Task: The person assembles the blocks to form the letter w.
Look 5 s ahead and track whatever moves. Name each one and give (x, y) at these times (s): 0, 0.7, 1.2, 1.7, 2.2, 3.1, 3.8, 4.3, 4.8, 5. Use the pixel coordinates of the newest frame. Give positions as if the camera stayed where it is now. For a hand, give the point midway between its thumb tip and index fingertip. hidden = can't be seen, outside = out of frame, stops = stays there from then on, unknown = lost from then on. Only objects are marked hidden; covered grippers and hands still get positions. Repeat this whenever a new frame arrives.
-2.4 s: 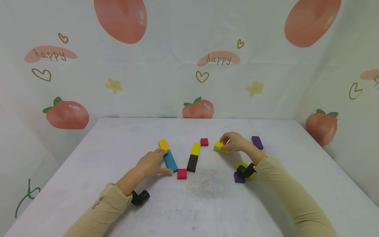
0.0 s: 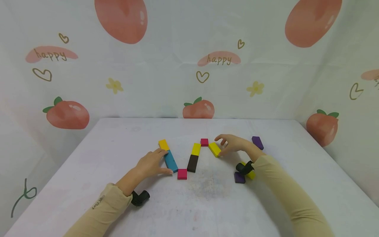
long yellow block: (248, 172) (248, 172) (248, 172) (248, 172) (248, 172) (248, 172) (246, 170) (246, 168) (242, 164) (238, 163)
right hand: (215, 149) (215, 150) (214, 150) (214, 150) (225, 153) (245, 171) (245, 173) (245, 170) (241, 166) (237, 164)

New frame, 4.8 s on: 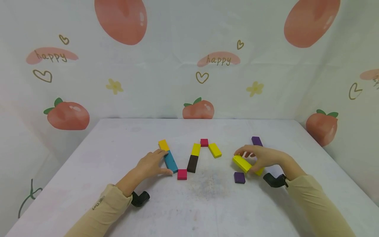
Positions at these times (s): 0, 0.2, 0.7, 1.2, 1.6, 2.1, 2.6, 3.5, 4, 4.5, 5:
long yellow block: (242, 164) (238, 163) (229, 161) (225, 162) stops
right hand: (241, 166) (237, 164) (227, 163) (224, 163) (223, 163) (222, 164) (221, 164) (222, 164) (222, 164) (230, 163) (237, 176)

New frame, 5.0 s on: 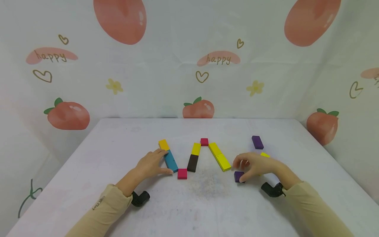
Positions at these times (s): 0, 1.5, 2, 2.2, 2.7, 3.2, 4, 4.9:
long yellow block: (265, 155) (265, 155) (265, 155) (265, 155) (265, 155) (265, 155) (265, 155) (260, 162)
right hand: (237, 176) (235, 175) (234, 175) (234, 174) (234, 174) (234, 175) (239, 165) (255, 162)

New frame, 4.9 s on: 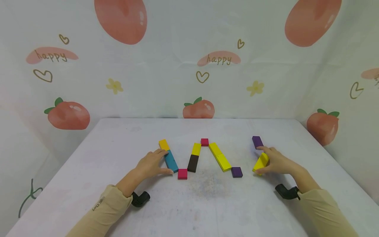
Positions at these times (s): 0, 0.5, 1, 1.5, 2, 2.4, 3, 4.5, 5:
long yellow block: (261, 163) (261, 162) (254, 158) (249, 158) (246, 158) stops
right hand: (255, 162) (253, 163) (248, 159) (243, 159) stops

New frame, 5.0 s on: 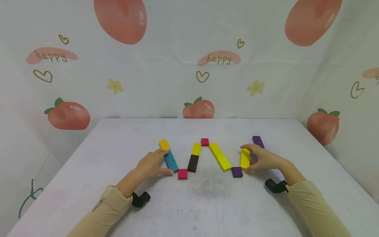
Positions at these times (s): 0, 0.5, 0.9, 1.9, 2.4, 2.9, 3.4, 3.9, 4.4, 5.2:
purple rectangular block: (258, 142) (258, 142) (258, 142) (258, 142) (258, 142) (254, 140) (251, 140) (249, 141) stops
right hand: (242, 160) (242, 160) (249, 151) (256, 143) (255, 142) (252, 140) (249, 141) (246, 142) stops

